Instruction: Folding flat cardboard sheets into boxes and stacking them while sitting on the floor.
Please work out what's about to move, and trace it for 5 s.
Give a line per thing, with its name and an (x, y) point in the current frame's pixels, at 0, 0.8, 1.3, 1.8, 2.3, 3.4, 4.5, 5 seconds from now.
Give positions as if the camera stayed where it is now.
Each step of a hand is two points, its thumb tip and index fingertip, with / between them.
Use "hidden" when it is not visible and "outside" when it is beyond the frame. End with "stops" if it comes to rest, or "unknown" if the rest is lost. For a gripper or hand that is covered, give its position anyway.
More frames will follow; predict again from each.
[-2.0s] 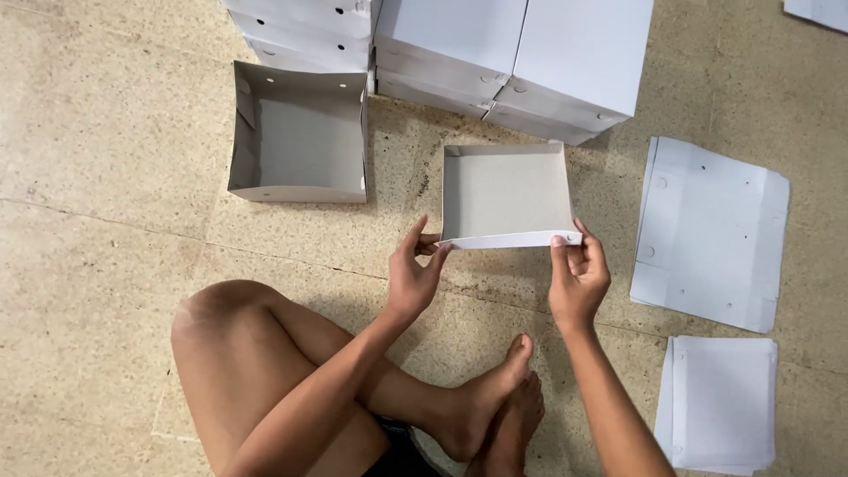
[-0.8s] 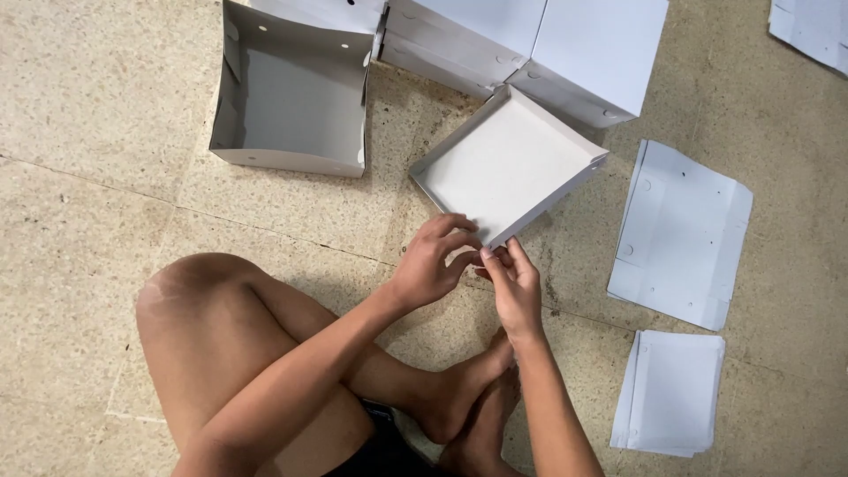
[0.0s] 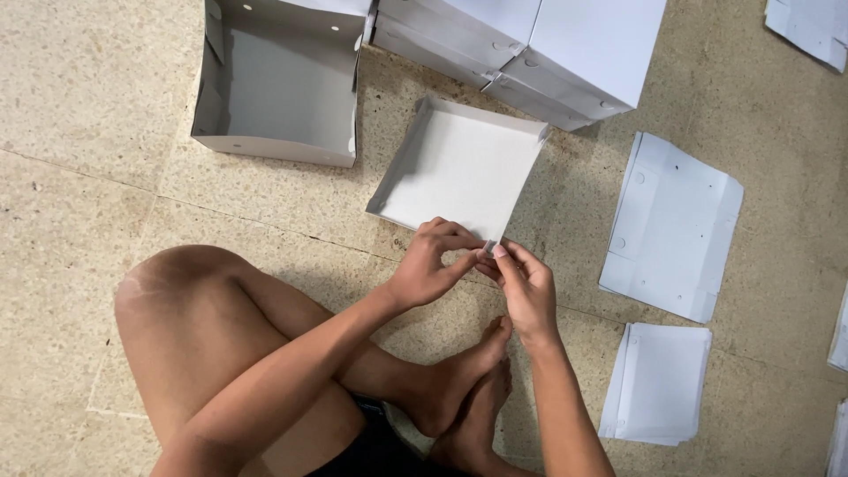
shallow white cardboard box lid: (458, 170) (454, 163) (452, 163) (451, 159) (443, 149) (455, 169) (513, 183) (497, 180)
left hand: (483, 255)/(488, 251) (479, 248)/(484, 241) (475, 246)/(481, 242) (473, 244)/(480, 239) (470, 240)/(479, 229) (472, 247)/(471, 245) (439, 219)/(435, 205) (434, 219)/(423, 202)
right hand: (497, 250)/(492, 237) (490, 248)/(483, 243) (486, 254)/(483, 249) (482, 250)/(486, 246) (475, 253)/(478, 240) (470, 256)/(480, 244) (576, 235)/(588, 218) (548, 238)/(558, 220)

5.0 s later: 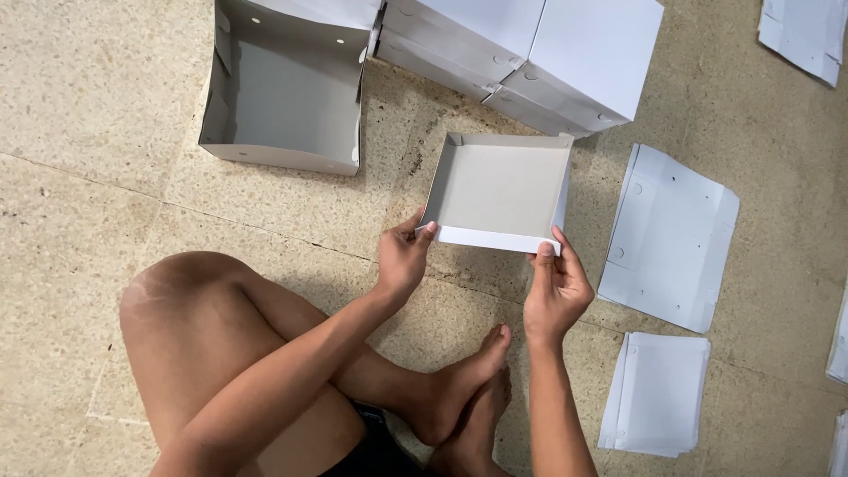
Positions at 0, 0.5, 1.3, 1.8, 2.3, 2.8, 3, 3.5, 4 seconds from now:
shallow white cardboard box lid: (498, 192) (505, 193) (466, 179) (443, 183) (440, 179) (434, 178) stops
left hand: (435, 229)/(425, 212) (438, 231)/(439, 212) (484, 258)/(492, 254) (475, 263)/(482, 259) (473, 261)/(483, 253) (471, 256)/(479, 251) (473, 257)/(477, 252) stops
right hand: (548, 249)/(558, 232) (550, 252)/(556, 236) (488, 261)/(520, 239) (475, 263)/(492, 233) (473, 266)/(490, 261) (475, 266)/(482, 262) (470, 267)/(478, 264) (466, 268)/(478, 266) (467, 272)/(464, 269)

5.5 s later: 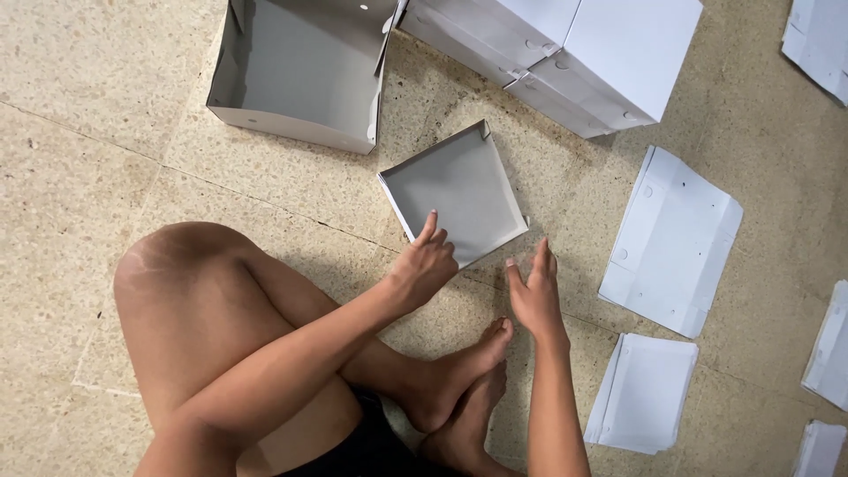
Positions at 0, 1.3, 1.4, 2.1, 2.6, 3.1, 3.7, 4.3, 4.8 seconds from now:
shallow white cardboard box lid: (453, 196) (476, 206) (475, 204) (473, 206) (471, 206) (472, 206) (472, 206) (474, 204) (467, 187)
left hand: (433, 270)/(438, 272) (453, 277)/(452, 255) (454, 278)/(451, 256) (454, 285)/(451, 256) (450, 286)/(449, 256) (448, 288)/(449, 257) (448, 287)/(450, 257) (446, 286)/(449, 257) (432, 254)/(441, 231)
right hand: (510, 260)/(547, 238) (540, 251)/(541, 254) (539, 248)/(540, 254) (527, 254)/(530, 261) (522, 255)/(530, 266) (518, 257)/(533, 261) (518, 261)/(525, 257) (522, 256)/(530, 243) (502, 251)/(528, 237)

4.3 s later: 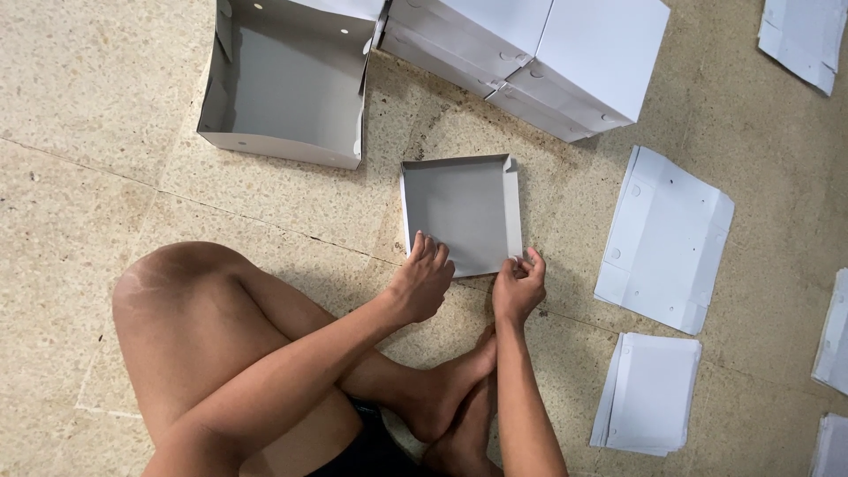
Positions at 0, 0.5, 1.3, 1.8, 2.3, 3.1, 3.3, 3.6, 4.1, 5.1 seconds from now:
shallow white cardboard box lid: (462, 216) (455, 200) (447, 198) (441, 184) (446, 174) (448, 177) (449, 177) (451, 177) (453, 176) (493, 202)
left hand: (440, 298)/(442, 268) (425, 267)/(432, 243) (438, 274)/(431, 276) (375, 247)/(382, 233) (383, 226)/(375, 213) (383, 231)/(382, 218) (386, 226)/(383, 218) (389, 225)/(383, 216) (387, 222)/(381, 217) (425, 250)/(432, 251)
right hand: (513, 263)/(521, 251) (492, 260)/(517, 245) (507, 263)/(521, 242) (491, 273)/(510, 236) (486, 260)/(509, 229) (477, 251)/(490, 230) (479, 245)/(490, 233) (478, 245)/(490, 233) (477, 246)/(489, 229) (531, 269)/(534, 267)

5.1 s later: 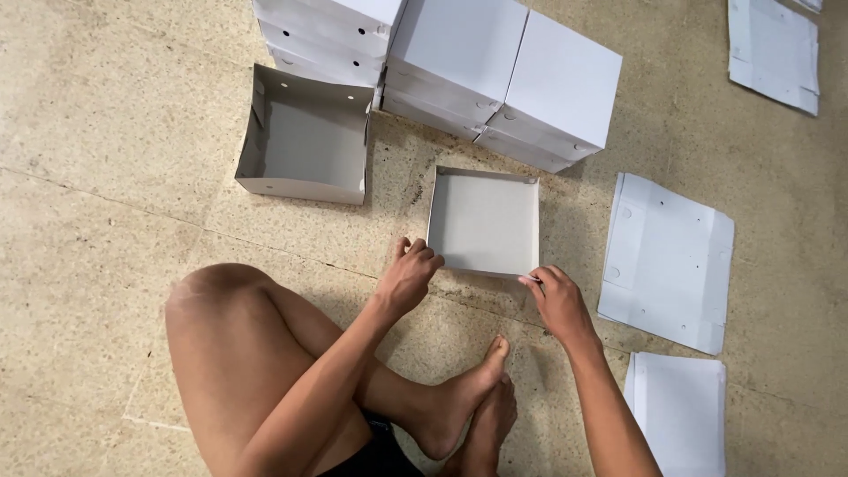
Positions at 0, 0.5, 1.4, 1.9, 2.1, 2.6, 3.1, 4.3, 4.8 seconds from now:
shallow white cardboard box lid: (485, 223) (500, 224) (460, 200) (434, 193) (447, 192) (437, 189) (433, 187) (426, 182) (429, 181)
left hand: (427, 270)/(434, 271) (472, 262)/(474, 246) (481, 278)/(480, 261) (477, 273)/(473, 258) (476, 270)/(475, 253) (473, 261)/(479, 253) (474, 259)/(478, 250) (465, 247)/(472, 241) (462, 243)/(467, 243)
right hand: (525, 280)/(528, 279) (565, 251)/(604, 232) (472, 275)/(487, 261) (486, 265)/(492, 258) (486, 262)/(488, 261) (480, 259)/(483, 255) (478, 260)/(482, 252) (463, 254)/(455, 241) (461, 255)/(454, 245)

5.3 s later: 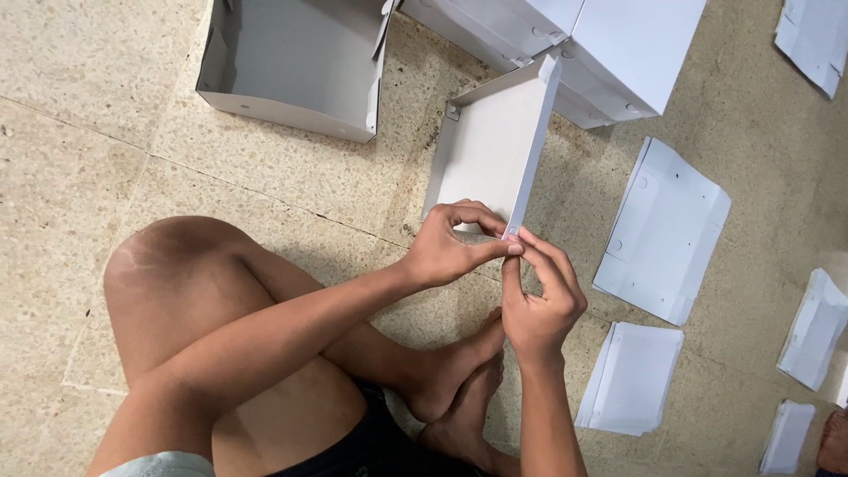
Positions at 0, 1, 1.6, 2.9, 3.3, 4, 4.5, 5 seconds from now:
shallow white cardboard box lid: (492, 146) (587, 204) (539, 186) (543, 185) (568, 242) (527, 249) (562, 261) (567, 275)
left hand: (517, 247)/(512, 233) (492, 265)/(521, 258) (455, 193)/(449, 169) (444, 196)/(456, 186) (505, 261)/(487, 219) (511, 304)/(521, 293) (585, 320)/(591, 313) (590, 329)/(596, 321)
right hand: (516, 244)/(512, 238) (660, 269)/(721, 250) (604, 243)/(620, 220) (591, 241)/(604, 215) (597, 317)/(596, 286) (535, 315)/(536, 289) (598, 324)/(602, 287) (596, 345)/(617, 299)

